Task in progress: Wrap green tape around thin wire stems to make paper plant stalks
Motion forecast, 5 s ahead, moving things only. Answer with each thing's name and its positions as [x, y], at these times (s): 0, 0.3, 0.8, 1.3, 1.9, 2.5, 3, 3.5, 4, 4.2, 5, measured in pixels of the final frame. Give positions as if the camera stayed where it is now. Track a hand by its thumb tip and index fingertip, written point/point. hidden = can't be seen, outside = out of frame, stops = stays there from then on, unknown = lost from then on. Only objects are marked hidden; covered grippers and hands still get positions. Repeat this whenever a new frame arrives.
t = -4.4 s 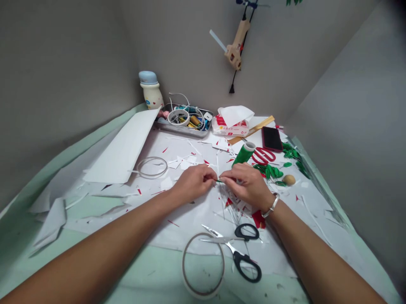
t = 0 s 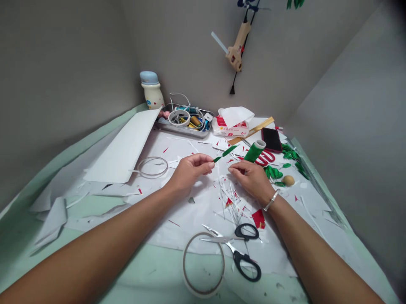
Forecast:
green wrapped wire stem: [225, 154] [226, 156] [228, 159] [222, 167] [233, 173] [233, 188] [222, 167] [233, 169] [217, 176] [231, 186] [225, 165]
left hand: [215, 166]/[213, 164] [216, 167]/[214, 165] [220, 172]/[218, 170] [210, 170]/[212, 170] [220, 175]/[221, 175] [218, 184]/[222, 186] [210, 170]/[212, 171] [220, 173]/[219, 173] [211, 177]/[215, 178] [218, 184]/[221, 185] [214, 171]/[215, 172]
right hand: [231, 169]/[228, 172] [224, 175]/[225, 156] [223, 172]/[218, 175] [218, 183]/[215, 183] [227, 172]/[222, 175] [232, 168]/[227, 170] [219, 185]/[215, 187] [230, 170]/[226, 170] [223, 179]/[220, 180] [231, 169]/[226, 171] [224, 179]/[220, 182]

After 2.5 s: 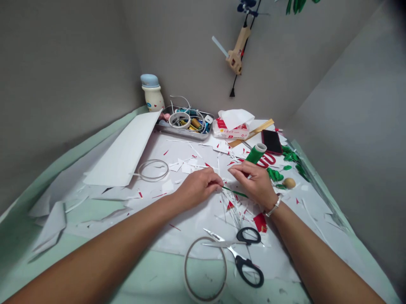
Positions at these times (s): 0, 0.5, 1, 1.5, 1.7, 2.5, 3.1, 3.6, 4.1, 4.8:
green wrapped wire stem: [234, 192] [224, 170] [234, 173] [219, 180] [233, 189] [226, 168] [234, 194] [224, 172] [236, 190] [228, 187]
left hand: [220, 187]/[224, 189] [211, 173]/[214, 174] [221, 176]/[220, 176] [212, 180]/[216, 182] [220, 187]/[222, 188] [215, 175]/[216, 175] [218, 190]/[222, 191] [210, 175]/[213, 175] [221, 187]/[224, 189] [214, 184]/[219, 186]
right hand: [233, 171]/[228, 173] [220, 189]/[217, 190] [231, 173]/[227, 174] [225, 182]/[221, 184] [232, 172]/[228, 175] [226, 182]/[221, 185] [232, 173]/[228, 177] [222, 187]/[219, 189] [231, 174]/[228, 177] [229, 176]/[225, 178]

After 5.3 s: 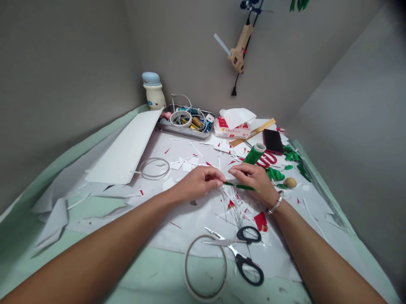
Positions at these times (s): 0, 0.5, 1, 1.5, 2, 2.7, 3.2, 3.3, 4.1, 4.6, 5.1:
green wrapped wire stem: [237, 186] [218, 178] [230, 168] [230, 191] [226, 167] [232, 171] [225, 184] [234, 190] [225, 183] [230, 167] [234, 191]
left hand: [222, 185]/[225, 185] [211, 178]/[216, 180] [219, 173]/[219, 172] [217, 184]/[223, 187] [213, 171]/[215, 171] [221, 175]/[221, 176] [214, 182]/[220, 183] [217, 184]/[222, 186] [213, 180]/[219, 182] [218, 173]/[218, 172] [218, 184]/[223, 186]
right hand: [232, 172]/[228, 175] [224, 183]/[221, 184] [226, 179]/[222, 182] [230, 175]/[226, 178] [221, 187]/[217, 189] [228, 179]/[222, 180] [230, 176]/[225, 179] [233, 173]/[227, 175] [229, 178]/[225, 179] [224, 183]/[220, 186] [233, 173]/[228, 175]

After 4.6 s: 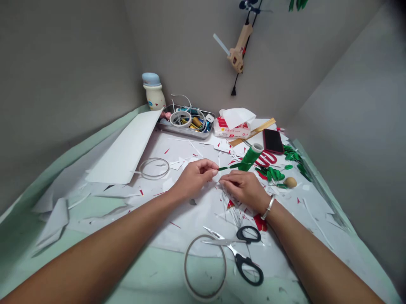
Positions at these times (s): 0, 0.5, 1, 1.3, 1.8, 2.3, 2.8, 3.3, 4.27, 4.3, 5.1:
green wrapped wire stem: [229, 167] [234, 190] [227, 164] [220, 180] [231, 170] [221, 178] [221, 179] [222, 181] [221, 175] [218, 177] [236, 188]
left hand: [218, 173]/[218, 172] [217, 184]/[222, 186] [215, 171]/[215, 170] [212, 179]/[217, 181] [218, 173]/[219, 174] [212, 177]/[218, 179] [212, 179]/[218, 179] [213, 180]/[219, 181] [210, 177]/[214, 178] [210, 178]/[214, 179] [222, 185]/[224, 186]
right hand: [224, 183]/[220, 186] [232, 172]/[227, 175] [221, 187]/[218, 189] [226, 180]/[223, 181] [226, 181]/[221, 183] [228, 178]/[224, 179] [228, 179]/[224, 179] [227, 181]/[223, 180] [221, 186]/[217, 186] [222, 185]/[218, 185] [230, 174]/[226, 177]

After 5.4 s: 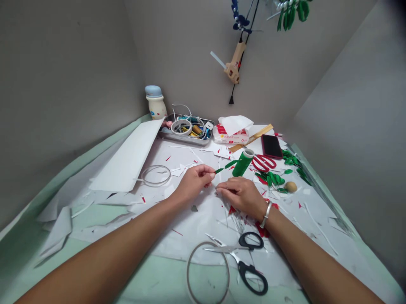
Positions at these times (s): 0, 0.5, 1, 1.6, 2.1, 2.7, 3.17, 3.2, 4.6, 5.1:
green wrapped wire stem: [226, 166] [232, 195] [225, 170] [235, 195] [227, 170] [223, 176] [223, 179] [219, 181] [222, 178] [236, 198]
left hand: [216, 175]/[215, 175] [218, 191]/[223, 193] [214, 176]/[214, 176] [220, 191]/[223, 193] [217, 177]/[216, 176] [210, 179]/[213, 180] [210, 182]/[215, 183] [211, 184]/[215, 184] [209, 181]/[213, 182] [221, 190]/[226, 192]
right hand: [220, 190]/[216, 192] [229, 180]/[225, 182] [218, 192]/[215, 192] [230, 179]/[227, 182] [223, 191]/[218, 193] [227, 183]/[225, 184] [222, 190]/[219, 190] [223, 190]/[220, 189] [221, 190]/[218, 189] [230, 177]/[226, 179]

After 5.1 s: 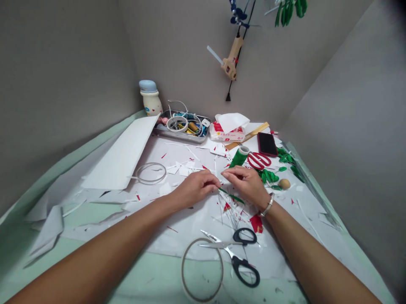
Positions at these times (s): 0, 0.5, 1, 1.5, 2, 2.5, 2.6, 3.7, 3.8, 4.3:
green wrapped wire stem: [230, 196] [220, 170] [228, 194] [221, 167] [229, 193] [221, 166] [219, 169] [217, 174] [216, 177] [225, 171]
left hand: [216, 188]/[221, 190] [208, 174]/[210, 174] [214, 189]/[218, 191] [209, 174]/[210, 173] [214, 188]/[218, 190] [209, 174]/[210, 173] [206, 175]/[208, 175] [204, 178]/[208, 178] [204, 181]/[208, 181] [216, 177]/[215, 177]
right hand: [225, 174]/[222, 177] [215, 190]/[212, 190] [224, 177]/[220, 179] [216, 188]/[213, 189] [225, 176]/[221, 179] [215, 188]/[213, 190] [215, 190]/[212, 191] [215, 189]/[212, 190] [216, 187]/[213, 187] [223, 179]/[220, 181]

